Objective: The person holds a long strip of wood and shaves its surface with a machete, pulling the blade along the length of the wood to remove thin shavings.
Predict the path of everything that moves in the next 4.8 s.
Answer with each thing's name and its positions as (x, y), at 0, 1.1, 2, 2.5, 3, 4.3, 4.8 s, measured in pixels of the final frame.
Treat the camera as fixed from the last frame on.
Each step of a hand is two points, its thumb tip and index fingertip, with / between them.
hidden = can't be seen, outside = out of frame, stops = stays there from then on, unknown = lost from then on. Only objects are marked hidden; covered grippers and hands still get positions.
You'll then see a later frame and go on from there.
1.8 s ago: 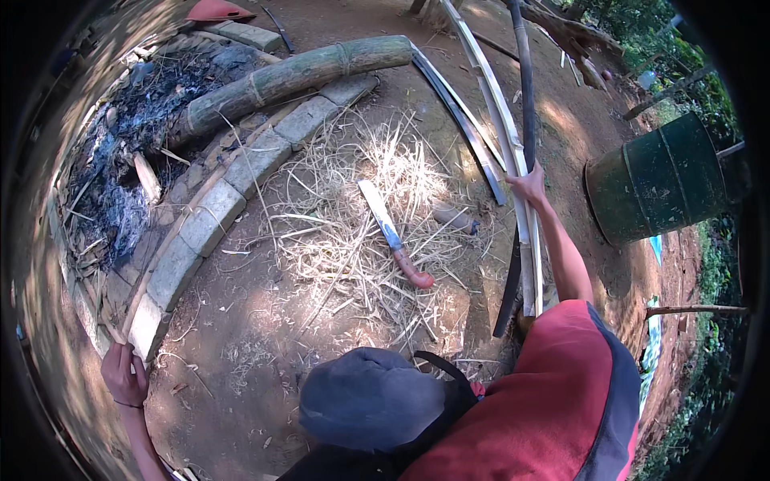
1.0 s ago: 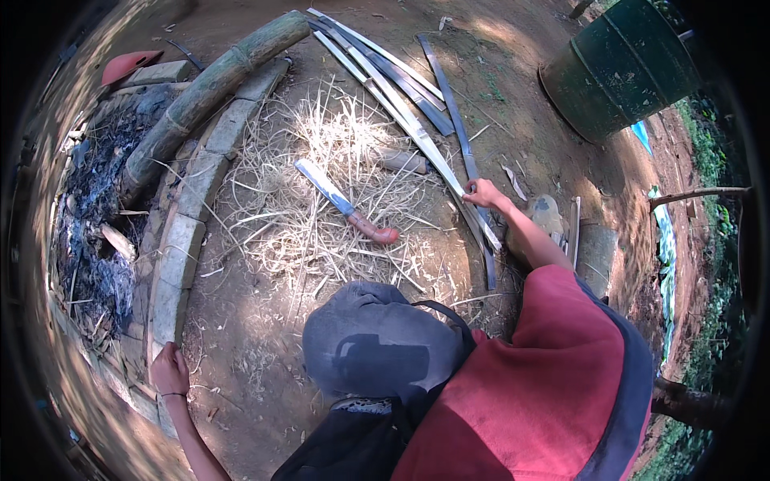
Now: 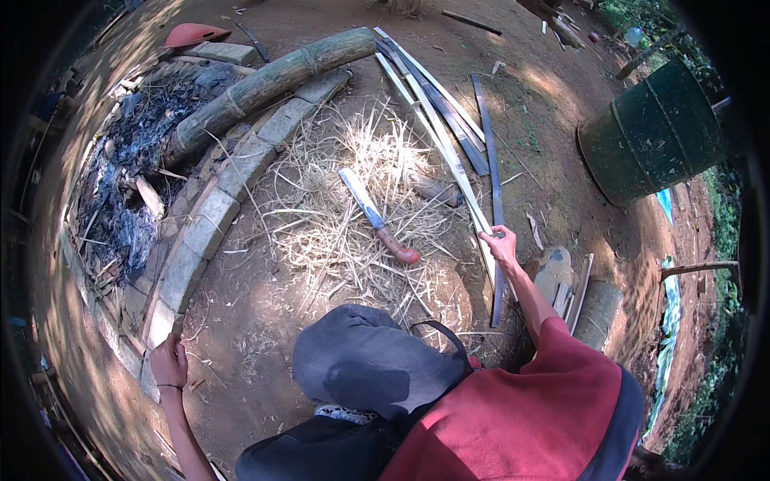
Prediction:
machete with reddish wooden handle: (373, 218) (373, 218) (373, 218) (373, 218) (367, 218) (155, 427) (148, 450)
long pale bamboo strip: (445, 150) (185, 162) hidden (64, 381) (65, 398) (80, 447) hidden
left hand: (177, 343)/(177, 342) (74, 284)/(91, 258) unknown
right hand: (481, 234)/(489, 234) (292, 246)/(286, 227) (328, 229)/(321, 225) (399, 249)/(402, 234) (393, 248)/(399, 230) (178, 422)/(192, 420) (190, 457)/(202, 447)

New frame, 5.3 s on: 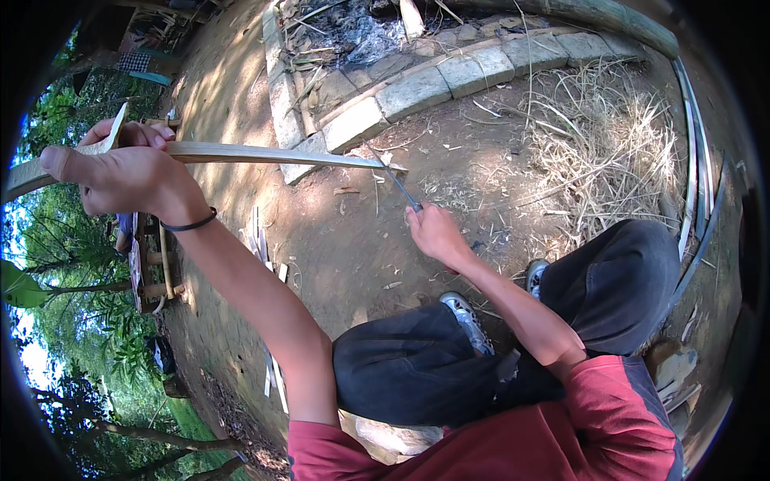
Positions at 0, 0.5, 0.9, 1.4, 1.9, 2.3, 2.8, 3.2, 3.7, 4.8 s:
machete with reddish wooden handle: (404, 192) (400, 199) (324, 194) (373, 194) (399, 194) (331, 193) (330, 192) (394, 195) (413, 196) (342, 177)
long pale bamboo strip: (174, 152) (179, 171) (172, 201) (90, 182) (163, 172) (179, 172) (174, 175) (170, 175) (173, 168) (181, 175)
left hand: (47, 165)/(118, 124) (67, 143)/(141, 108) (63, 213)/(131, 147) (66, 202)/(122, 153) (52, 215)/(119, 143) (60, 218)/(131, 143) (60, 220)/(129, 146) (56, 222)/(131, 148) (55, 226)/(126, 133) (59, 236)/(113, 173)
right hand: (410, 209)/(421, 216) (417, 208)/(430, 213) (377, 209)/(395, 221) (396, 197)/(409, 220) (419, 208)/(435, 217) (373, 222)/(387, 219) (361, 217)/(379, 232) (407, 212)/(418, 230) (427, 211)/(442, 222) (364, 203)/(380, 216)

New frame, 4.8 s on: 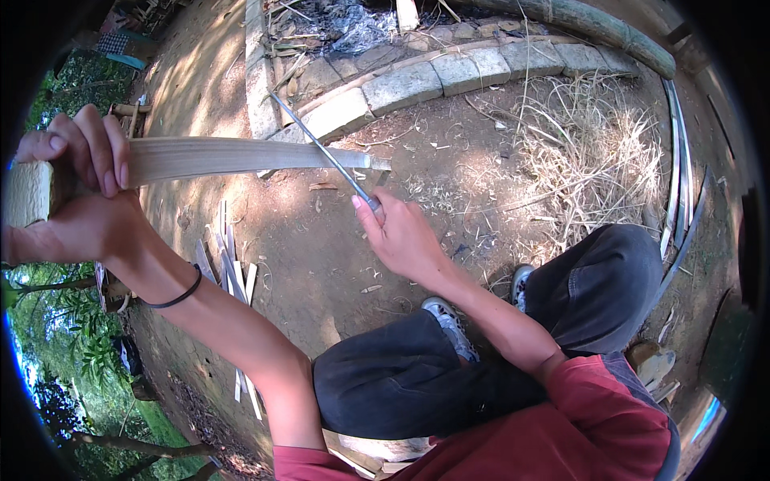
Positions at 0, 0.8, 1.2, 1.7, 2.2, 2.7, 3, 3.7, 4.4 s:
machete with reddish wooden handle: (342, 172) (375, 187) (322, 189) (324, 187) (326, 183) (340, 175) (391, 197) (346, 183) (405, 201)
long pale bamboo strip: (144, 160) (142, 168) (131, 174) (132, 165) (131, 162) (143, 158) (137, 161) (141, 151) (150, 126)
right hand: (358, 202)/(373, 217) (379, 206)/(386, 218) (346, 225)/(359, 229) (349, 220)/(362, 232) (353, 215)/(367, 233) (356, 211)/(368, 224) (390, 208)/(398, 223) (364, 216)/(377, 229) (406, 215)/(414, 225)

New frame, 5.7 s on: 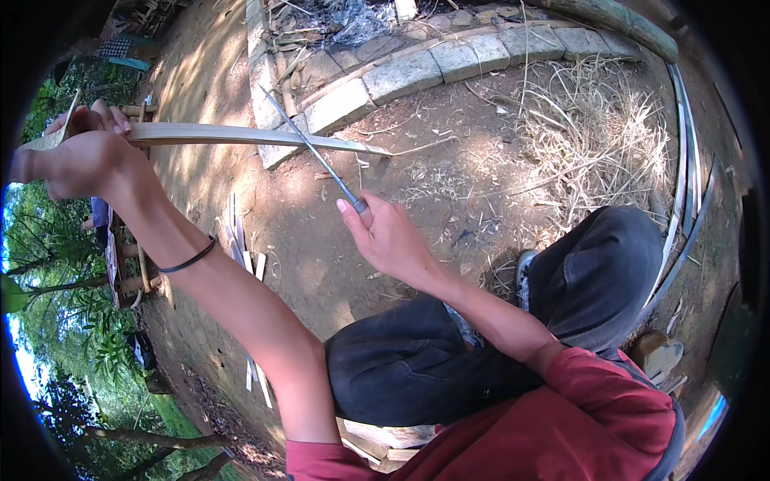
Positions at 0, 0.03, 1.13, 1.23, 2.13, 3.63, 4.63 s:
machete with reddish wooden handle: (330, 172) (313, 173) (345, 150) (357, 155) (357, 150) (388, 169) (365, 163)
long pale bamboo strip: (144, 133) (146, 133) (162, 125) (157, 126) (163, 120) (145, 132) (146, 131)
right hand: (345, 209)/(360, 223) (337, 213)/(353, 226) (358, 179)/(367, 200) (367, 183)/(376, 203) (369, 181)/(378, 206) (382, 186)/(393, 198) (377, 191)/(388, 210)

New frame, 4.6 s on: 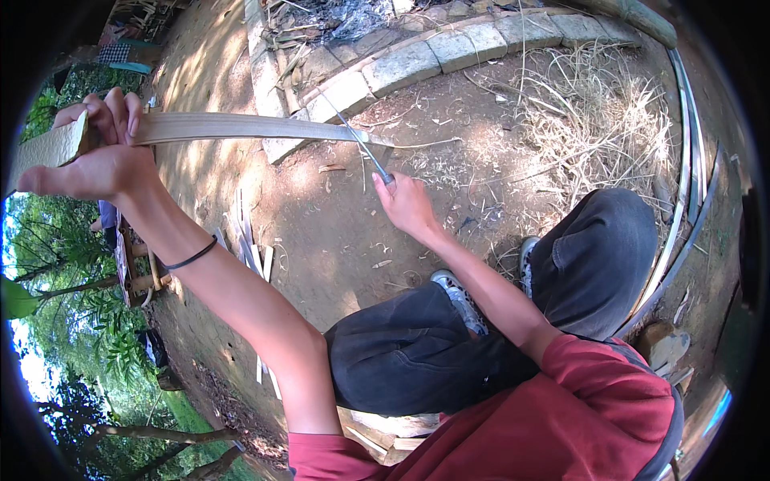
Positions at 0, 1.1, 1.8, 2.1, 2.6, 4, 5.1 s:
machete with reddish wooden handle: (367, 152) (396, 166) (359, 153) (384, 160) (381, 163) (414, 168) (287, 141)
long pale bamboo strip: (152, 127) (157, 111) (147, 128) (148, 134) (148, 126) (157, 123) (167, 142)
right hand: (379, 178)/(391, 197) (399, 183)/(409, 196) (376, 177)/(387, 191) (387, 178)/(400, 194) (384, 185)/(391, 202) (413, 180)/(425, 196) (311, 178)/(341, 192)

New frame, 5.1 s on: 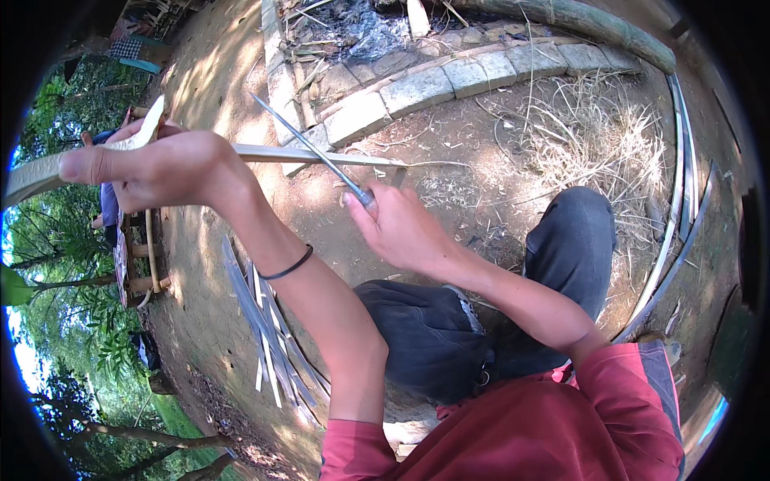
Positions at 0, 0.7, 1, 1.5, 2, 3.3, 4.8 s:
machete with reddish wooden handle: (327, 162) (323, 196) (337, 197) (322, 203) (358, 194) (363, 184) (364, 181)
long pale bamboo strip: (241, 153) (226, 210) (230, 219) (226, 215) (212, 236) stops
left hand: (66, 187)/(143, 131) (70, 316)/(144, 206) (80, 323)/(144, 217) (82, 313)/(145, 219) (79, 334)/(132, 242) (85, 323)/(129, 237) (92, 311)/(131, 238)
right hand: (350, 198)/(373, 212) (364, 230)/(377, 240) (362, 235)/(377, 238) (359, 249)/(376, 243) (381, 224)/(395, 234) (381, 217)/(394, 231) (381, 209)/(392, 226)

